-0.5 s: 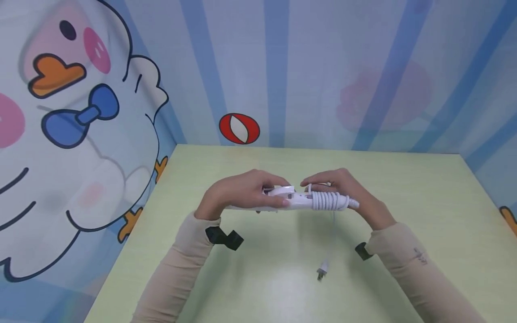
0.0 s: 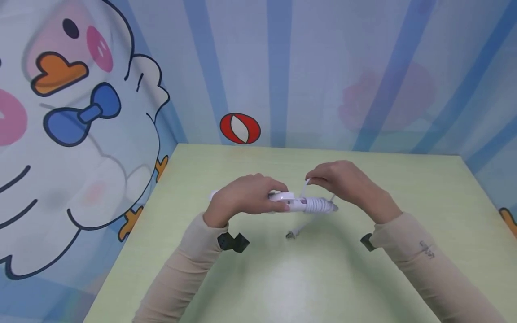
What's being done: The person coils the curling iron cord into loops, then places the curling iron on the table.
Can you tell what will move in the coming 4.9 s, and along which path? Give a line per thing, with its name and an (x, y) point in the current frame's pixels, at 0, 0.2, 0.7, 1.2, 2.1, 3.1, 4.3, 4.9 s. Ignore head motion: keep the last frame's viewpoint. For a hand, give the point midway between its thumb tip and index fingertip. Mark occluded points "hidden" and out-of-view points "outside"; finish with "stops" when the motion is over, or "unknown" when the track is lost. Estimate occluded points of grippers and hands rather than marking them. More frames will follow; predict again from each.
white curling iron: (281, 203) (282, 197) (277, 177) (284, 173) (286, 203) (281, 190) (288, 203) (287, 219)
white power cord with plug: (317, 204) (312, 196) (310, 167) (315, 162) (321, 204) (303, 185) (325, 202) (321, 222)
left hand: (284, 203) (283, 198) (279, 177) (284, 171) (284, 201) (277, 192) (282, 204) (284, 218)
right hand: (304, 181) (303, 181) (300, 178) (298, 178) (296, 187) (299, 183) (299, 191) (301, 183)

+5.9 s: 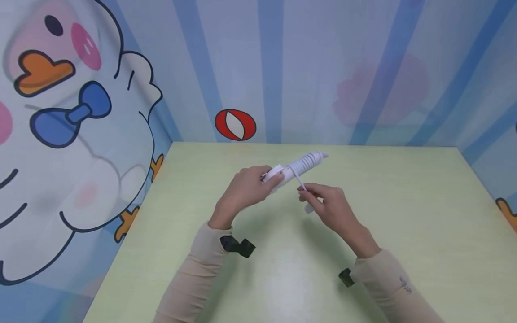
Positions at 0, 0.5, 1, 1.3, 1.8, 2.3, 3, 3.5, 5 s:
white curling iron: (279, 177) (287, 189) (291, 208) (289, 217) (295, 227) stops
white power cord with plug: (304, 166) (318, 178) (321, 201) (324, 216) (325, 228) (323, 233) stops
left hand: (277, 178) (284, 187) (287, 208) (286, 216) (292, 225) (294, 229) (293, 228) (293, 224) (292, 224)

